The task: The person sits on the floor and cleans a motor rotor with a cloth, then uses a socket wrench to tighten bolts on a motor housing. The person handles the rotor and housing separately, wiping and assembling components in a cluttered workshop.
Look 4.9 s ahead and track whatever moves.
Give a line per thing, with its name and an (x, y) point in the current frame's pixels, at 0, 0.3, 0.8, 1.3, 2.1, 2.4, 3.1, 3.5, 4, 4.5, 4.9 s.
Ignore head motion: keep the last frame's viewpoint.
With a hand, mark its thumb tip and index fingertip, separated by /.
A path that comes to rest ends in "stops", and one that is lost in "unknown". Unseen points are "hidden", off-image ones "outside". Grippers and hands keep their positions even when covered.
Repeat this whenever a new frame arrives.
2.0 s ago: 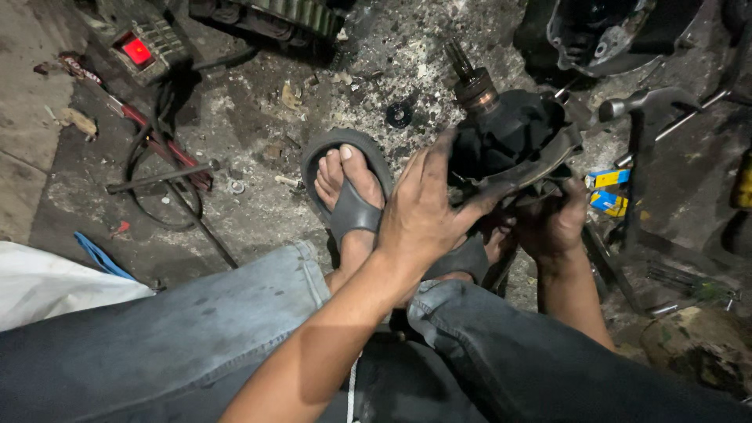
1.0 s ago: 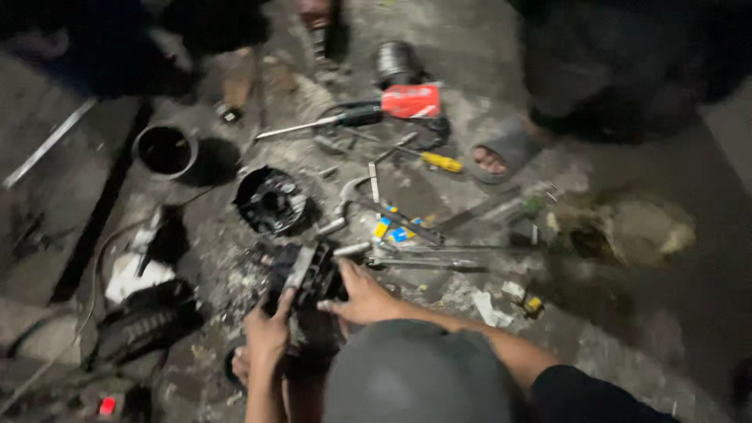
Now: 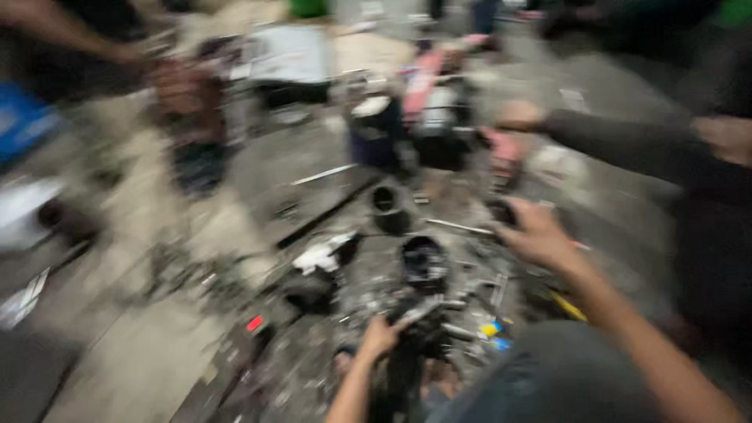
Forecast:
motor rotor with black fan and metal end plate: (417, 323) (425, 313) (407, 304) (396, 313) (400, 317) (402, 319) (412, 322) (414, 326) stops
green camouflage cloth: hidden (53, 153) (53, 153) (53, 153) (53, 153) (53, 153) (93, 232) (83, 243) (314, 273) (335, 281) (332, 279)
left hand: (409, 320)/(399, 314) (416, 311)/(401, 310) (408, 305)/(388, 310) (118, 215)/(78, 189) (187, 230)/(168, 208) (194, 237)/(176, 205) (169, 253)/(142, 241) (125, 241)/(96, 231) (325, 293)/(320, 274) (401, 299)/(386, 289) (391, 309)/(392, 308)
right hand: (492, 227)/(495, 206) (440, 322)/(444, 314) (408, 317)/(410, 310) (404, 319)/(407, 316) (408, 333)/(398, 313) (416, 353)/(398, 318) (417, 327)/(413, 318) (430, 339)/(429, 334) (425, 343)/(422, 335) (427, 350)/(426, 332) (428, 351)/(426, 339)

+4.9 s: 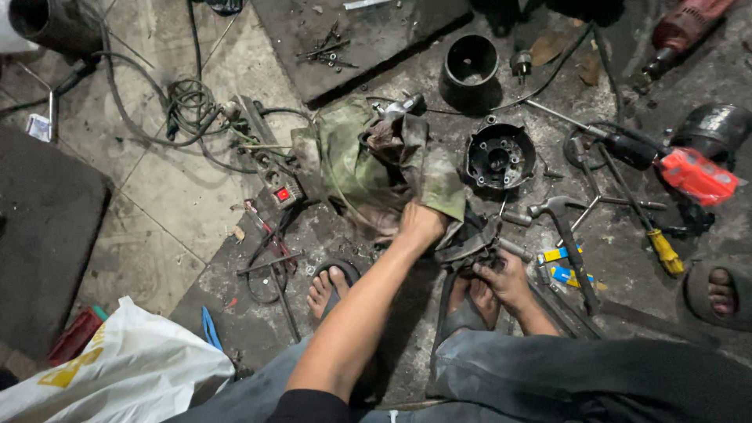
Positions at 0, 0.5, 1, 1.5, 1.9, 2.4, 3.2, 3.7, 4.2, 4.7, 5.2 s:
motor rotor with black fan and metal end plate: (469, 237) (464, 240) (461, 241) (464, 246) (463, 245) (459, 245) (450, 234) (453, 235) stops
green camouflage cloth: (378, 167) (373, 170) (364, 165) (374, 167) (371, 166) (362, 171) (356, 157) (359, 169) (362, 175) stops
left hand: (442, 210)/(442, 207) (431, 227)/(451, 208) (408, 196)/(399, 184) (442, 217)/(443, 209) (437, 216)/(437, 210) (426, 220)/(426, 214) (368, 206)/(349, 196) (397, 223)/(394, 203) (416, 253)/(418, 217) (417, 255)/(411, 232) (423, 253)/(418, 236)
right hand: (474, 266)/(474, 251) (478, 264)/(477, 254) (479, 265)/(478, 250) (477, 271)/(478, 254) (479, 273)/(482, 248) (482, 276)/(491, 238) (472, 269)/(481, 220) (481, 271)/(484, 221) (483, 264)/(486, 216) (483, 227)/(485, 211) (489, 229)/(489, 206)

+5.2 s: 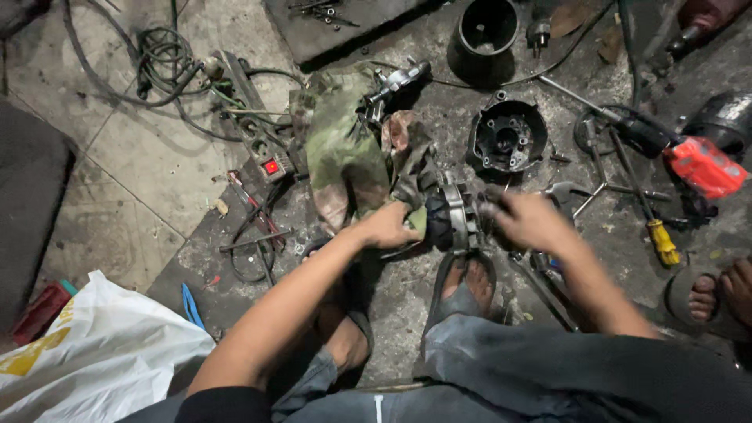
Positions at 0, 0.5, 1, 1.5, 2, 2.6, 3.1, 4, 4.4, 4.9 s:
motor rotor with black fan and metal end plate: (452, 219) (453, 218) (333, 228) (354, 203) (481, 214) (464, 214) (508, 202) (498, 216) stops
green camouflage cloth: (358, 153) (357, 152) (316, 139) (320, 142) (350, 147) (345, 160) (359, 161) (363, 164) stops
dark hollow metal cylinder: (483, 42) (473, 39) (450, 124) (453, 209) hidden hidden hidden hidden hidden hidden
left hand: (417, 235)/(413, 217) (424, 247)/(411, 235) (297, 270)/(290, 246) (333, 251)/(321, 239) (433, 237)/(428, 211) (417, 220)/(420, 203) (459, 203)/(449, 191) (440, 203)/(437, 210) stops
right hand: (488, 213)/(489, 188) (461, 73)/outside (461, 173)/(458, 71) (462, 237)/(447, 160) (515, 210)/(516, 178) (496, 208)/(498, 183) (552, 200)/(542, 174) (539, 252)/(545, 193) (533, 254)/(542, 196) (540, 226)/(534, 197)

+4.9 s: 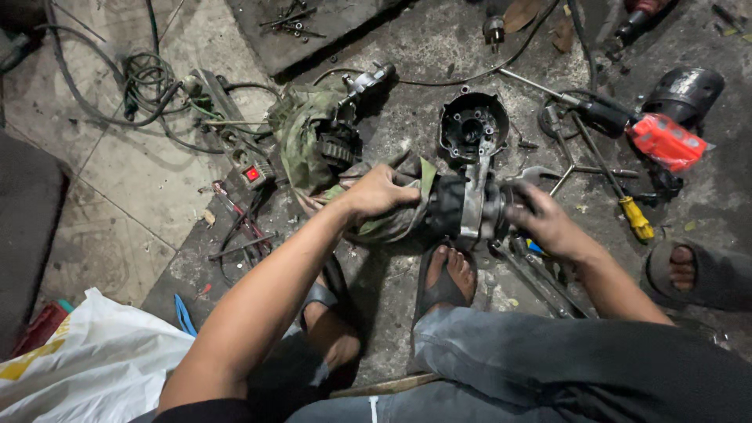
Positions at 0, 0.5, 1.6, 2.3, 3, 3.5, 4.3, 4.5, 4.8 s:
motor rotor with black fan and metal end plate: (468, 206) (468, 207) (467, 210) (468, 204) (471, 203) (476, 193) (470, 203) stops
green camouflage cloth: (335, 167) (332, 167) (331, 167) (332, 170) (330, 165) (326, 157) (320, 158) stops
left hand: (415, 196)/(415, 203) (416, 198)/(418, 201) (414, 206)/(419, 203) (414, 199)/(412, 202) (413, 183)/(413, 187) (361, 169)/(364, 171) (391, 197)/(387, 191) stops
right hand: (506, 209)/(501, 184) (504, 209)/(508, 189) (499, 248)/(506, 190) (506, 206)/(497, 178) (494, 239)/(501, 184) (502, 225)/(525, 171) (510, 192)/(504, 206) (517, 188)/(505, 213) (521, 185)/(504, 203)

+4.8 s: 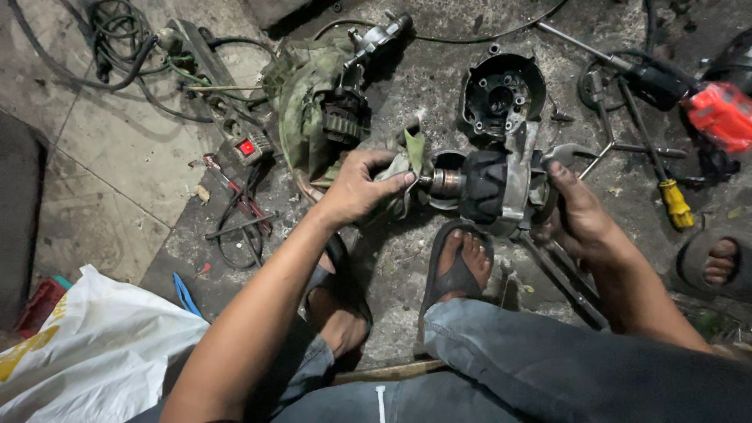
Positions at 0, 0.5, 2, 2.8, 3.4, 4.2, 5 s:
motor rotor with black fan and metal end plate: (499, 186) (496, 187) (500, 187) (501, 188) (509, 166) (498, 187) (490, 183)
green camouflage cloth: (324, 127) (325, 127) (325, 128) (325, 127) (341, 113) (345, 127) (345, 132)
left hand: (410, 180)/(404, 174) (412, 183)/(402, 185) (415, 183)/(407, 187) (414, 179)/(411, 182) (400, 168)/(408, 129) (446, 162)/(428, 169) (406, 184)/(404, 162)
right hand: (558, 165)/(534, 184) (544, 193)/(540, 200) (565, 160)/(539, 191) (564, 156)/(524, 177) (567, 156)/(534, 184) (545, 178)/(529, 184) (542, 171)/(527, 181)

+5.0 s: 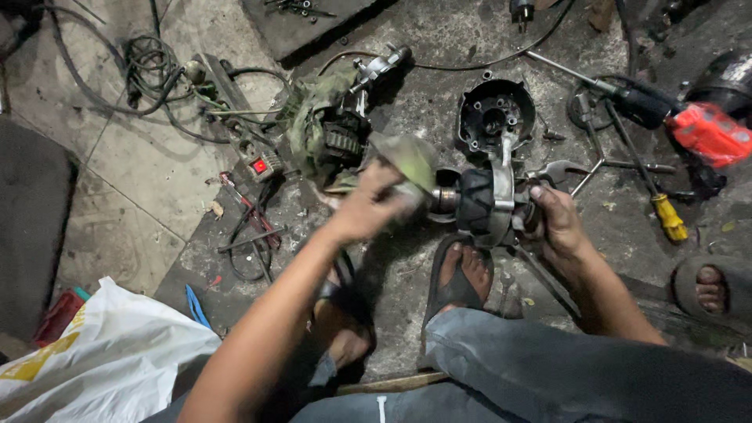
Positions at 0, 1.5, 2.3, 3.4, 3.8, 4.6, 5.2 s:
left hand: (407, 201)/(405, 180) (419, 223)/(426, 194) (433, 179)/(419, 184) (433, 195)/(433, 182) (368, 191)/(375, 169) (425, 207)/(412, 192) (423, 215)/(429, 191)
right hand: (537, 188)/(524, 198) (531, 192)/(522, 197) (529, 189)/(525, 196) (533, 184)/(524, 195) (530, 185)/(525, 191) (533, 180)/(525, 191) (535, 172)/(528, 193)

